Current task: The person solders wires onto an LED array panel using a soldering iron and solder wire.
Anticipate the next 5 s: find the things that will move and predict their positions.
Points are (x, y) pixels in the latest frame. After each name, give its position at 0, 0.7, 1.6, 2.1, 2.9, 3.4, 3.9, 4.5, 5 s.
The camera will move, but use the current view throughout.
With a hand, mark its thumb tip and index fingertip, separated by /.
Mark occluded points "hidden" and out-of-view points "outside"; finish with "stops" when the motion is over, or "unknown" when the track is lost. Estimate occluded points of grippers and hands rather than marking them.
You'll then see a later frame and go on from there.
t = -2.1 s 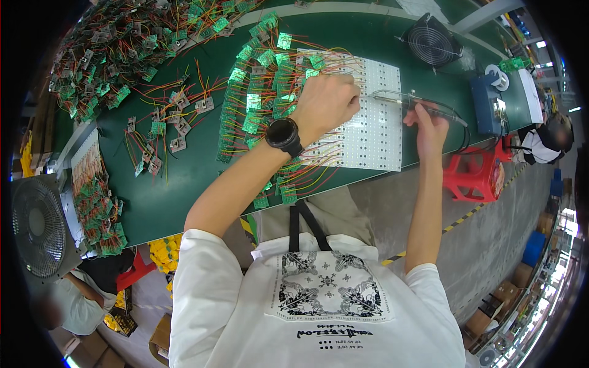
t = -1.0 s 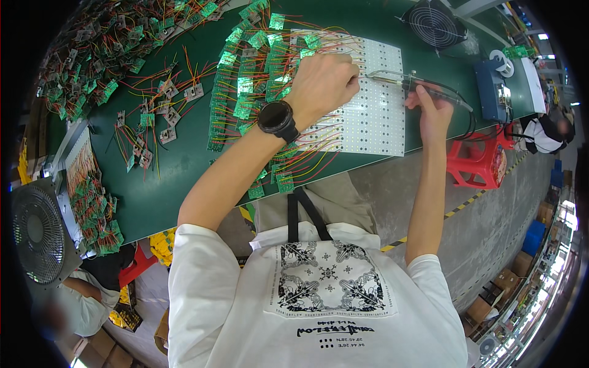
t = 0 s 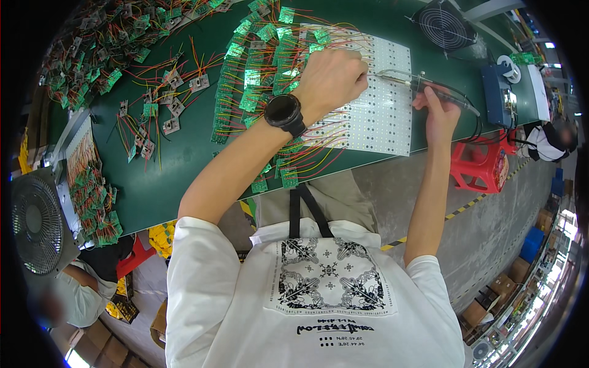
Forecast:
small green circuit board with wires: (150, 109) (150, 109) (150, 109) (150, 109) (150, 109) (150, 109) (150, 109) (158, 112) (127, 108)
left hand: (362, 77)/(357, 74) (362, 77)/(358, 74) (360, 76)/(355, 75) (361, 76)/(354, 75) (368, 69)/(363, 60) (213, 110)/(211, 96) (171, 120)/(161, 124) (154, 103)/(157, 102) (117, 112)/(128, 108)

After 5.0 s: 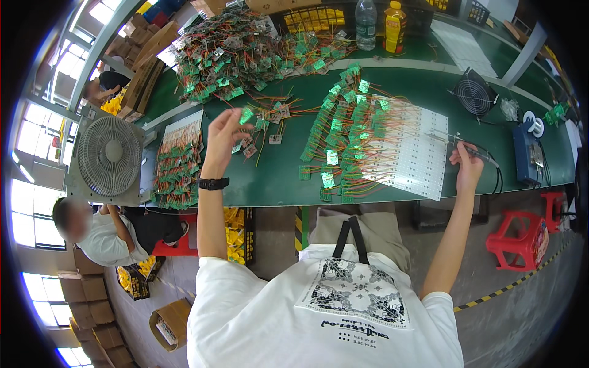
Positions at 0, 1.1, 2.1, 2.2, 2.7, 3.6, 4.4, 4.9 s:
small green circuit board with wires: (246, 116) (260, 121) (285, 154) (286, 154) (301, 160) (405, 113) hidden hidden
left hand: (242, 114)/(248, 116) (258, 118)/(265, 122) (284, 142)/(291, 142) (285, 143)/(292, 142) (298, 146)/(303, 148) (411, 108)/(414, 100) (410, 139)/(408, 138) (411, 138)/(408, 138)

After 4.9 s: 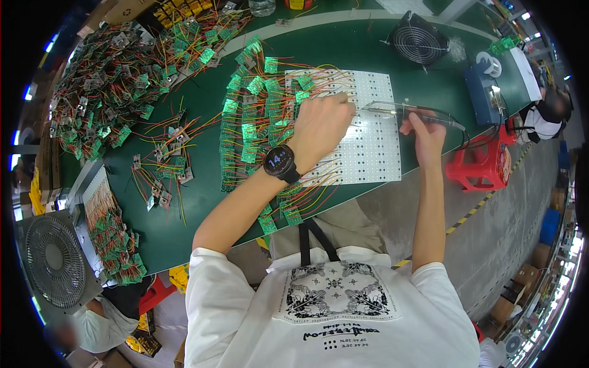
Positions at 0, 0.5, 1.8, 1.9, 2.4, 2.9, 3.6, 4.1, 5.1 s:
left hand: (349, 115)/(345, 114) (354, 112)/(346, 110) (348, 118)/(345, 113) (349, 118)/(347, 115) (359, 125)/(356, 123) (348, 117)/(346, 116) (347, 116)/(344, 115) (347, 115)/(344, 115) (348, 132)/(345, 127)

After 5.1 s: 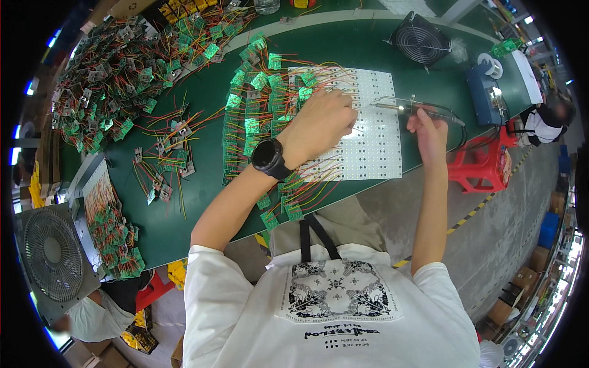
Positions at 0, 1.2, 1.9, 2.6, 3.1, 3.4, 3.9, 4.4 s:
small green circuit board with wires: hidden hidden hidden hidden (171, 130) (181, 128) (154, 164) (198, 182)
left hand: (351, 129)/(348, 124) (352, 117)/(346, 116) (350, 116)/(346, 115) (351, 114)/(346, 115) (251, 104)/(239, 100) (190, 125)/(175, 133) (168, 156)/(158, 151) (194, 170)/(184, 162)

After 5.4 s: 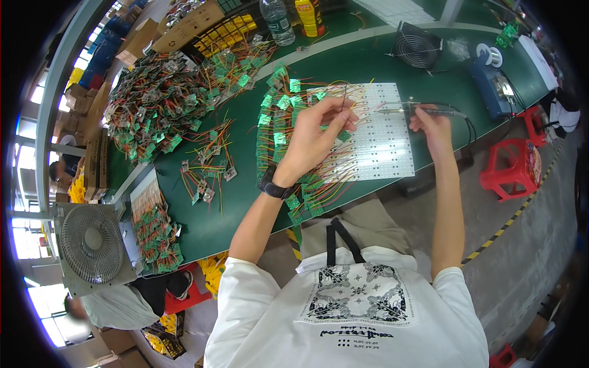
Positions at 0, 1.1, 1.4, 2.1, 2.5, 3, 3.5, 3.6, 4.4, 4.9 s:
left hand: (345, 115)/(350, 108) (357, 131)/(354, 130) (358, 131)/(354, 130) (357, 132)/(355, 131) (359, 133)/(356, 131) (367, 137)/(364, 136) (363, 133)/(358, 131) stops

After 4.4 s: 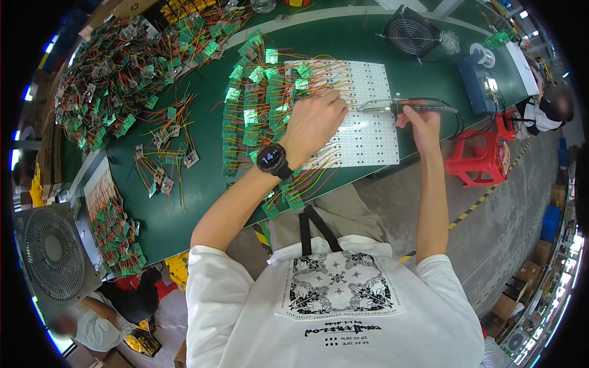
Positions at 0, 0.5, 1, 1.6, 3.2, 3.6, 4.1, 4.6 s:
small green circuit board with wires: (190, 159) (190, 159) (190, 159) (190, 159) (294, 132) hidden hidden hidden
left hand: (345, 113)/(340, 110) (344, 113)/(339, 110) (345, 113)/(339, 111) (249, 125)/(233, 121) (311, 120)/(311, 116) (346, 118)/(344, 116) (341, 120)/(340, 118) (339, 120)/(338, 119)

